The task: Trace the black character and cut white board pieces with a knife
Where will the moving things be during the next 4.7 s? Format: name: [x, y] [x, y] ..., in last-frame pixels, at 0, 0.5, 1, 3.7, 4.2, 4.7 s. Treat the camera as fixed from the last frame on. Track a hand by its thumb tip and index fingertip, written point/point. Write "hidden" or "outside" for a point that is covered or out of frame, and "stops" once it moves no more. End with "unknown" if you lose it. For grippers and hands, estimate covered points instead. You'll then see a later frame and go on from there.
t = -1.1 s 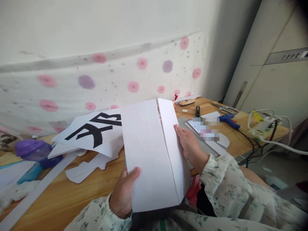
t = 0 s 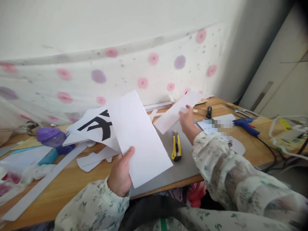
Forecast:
wide white foam board: [139, 138] [149, 122] [155, 134] hidden [161, 140] [162, 142]
narrow white foam board strip: [178, 112] [176, 122] stops
yellow and black utility knife: [176, 146] [178, 150] [189, 138] [174, 139] [175, 140] [177, 138]
left hand: [136, 147]/[136, 143] [148, 131]/[148, 127] [151, 136]/[151, 133] unknown
right hand: [179, 111]/[184, 103] [173, 145]/[173, 136] [192, 145]/[187, 142] [174, 140]/[176, 144] [174, 142]/[176, 145] [176, 140]/[178, 143]

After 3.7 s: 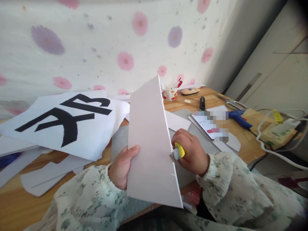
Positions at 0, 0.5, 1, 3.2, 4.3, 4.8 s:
yellow and black utility knife: [178, 152] [180, 156] [185, 152] [178, 155] [178, 149] [181, 154]

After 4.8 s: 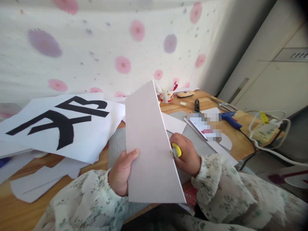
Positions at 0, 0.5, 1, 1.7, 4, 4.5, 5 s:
wide white foam board: [151, 146] [152, 148] [152, 149] [151, 151] [156, 155] [156, 154] [153, 151]
yellow and black utility knife: [176, 151] [177, 152] [178, 154] [178, 153] [181, 143] [185, 131] [181, 147]
left hand: [144, 151]/[148, 145] [146, 152]/[149, 148] [145, 153]/[148, 149] [145, 155]/[149, 149] [149, 160]/[154, 153] [150, 160]/[153, 151] [146, 157]/[150, 149]
right hand: [167, 148]/[171, 153] [169, 148]/[172, 152] [169, 149]/[173, 153] [170, 148]/[174, 152] [173, 140]/[178, 145] [176, 130]/[180, 136] [174, 143]/[178, 148]

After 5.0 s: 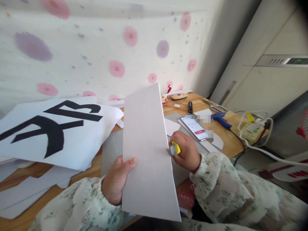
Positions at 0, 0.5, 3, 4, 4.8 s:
yellow and black utility knife: [175, 149] [175, 149] [178, 165] [178, 169] [177, 171]
right hand: [168, 145]/[172, 149] [167, 145]/[173, 151] [168, 152]/[171, 159] [167, 159]/[172, 165] [167, 163]/[173, 170]

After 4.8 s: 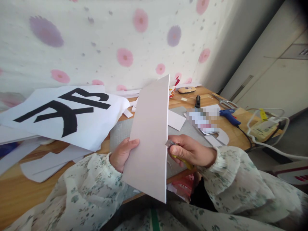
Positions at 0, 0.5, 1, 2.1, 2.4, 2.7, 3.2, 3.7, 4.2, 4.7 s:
wide white foam board: [148, 139] [150, 142] [149, 139] [147, 133] [147, 134] [148, 133] [145, 129] [143, 124] [139, 118] [162, 118]
yellow and black utility knife: [180, 157] [180, 153] [178, 155] [170, 159] [170, 160] [170, 163] [169, 181] [170, 188] [191, 162] [210, 144]
right hand: [171, 148]/[176, 156] [171, 143]/[174, 150] [169, 149]/[174, 156] [167, 166]/[173, 171] [167, 167]/[174, 171] [168, 173]/[173, 175] [169, 194]/[173, 190] [170, 205]/[175, 196] [169, 155]/[174, 148] [191, 134]/[197, 129]

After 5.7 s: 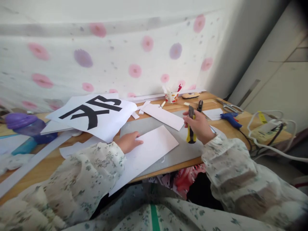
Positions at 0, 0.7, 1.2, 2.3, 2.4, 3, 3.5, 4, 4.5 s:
yellow and black utility knife: [192, 126] [183, 130] [187, 127] [175, 137] [175, 137] [173, 138] [174, 140] [176, 142] [178, 142]
left hand: [142, 142]/[140, 137] [157, 169]/[166, 144] [161, 168]/[163, 145] [161, 162]/[163, 144] [161, 162]/[163, 143] [160, 162]/[163, 144] stops
right hand: [182, 118]/[182, 115] [182, 123]/[177, 121] [174, 127]/[180, 127] [165, 133]/[161, 129] [165, 133]/[161, 129] [163, 135]/[160, 130] [164, 137]/[162, 132] [166, 139]/[163, 133] [167, 139]/[164, 134]

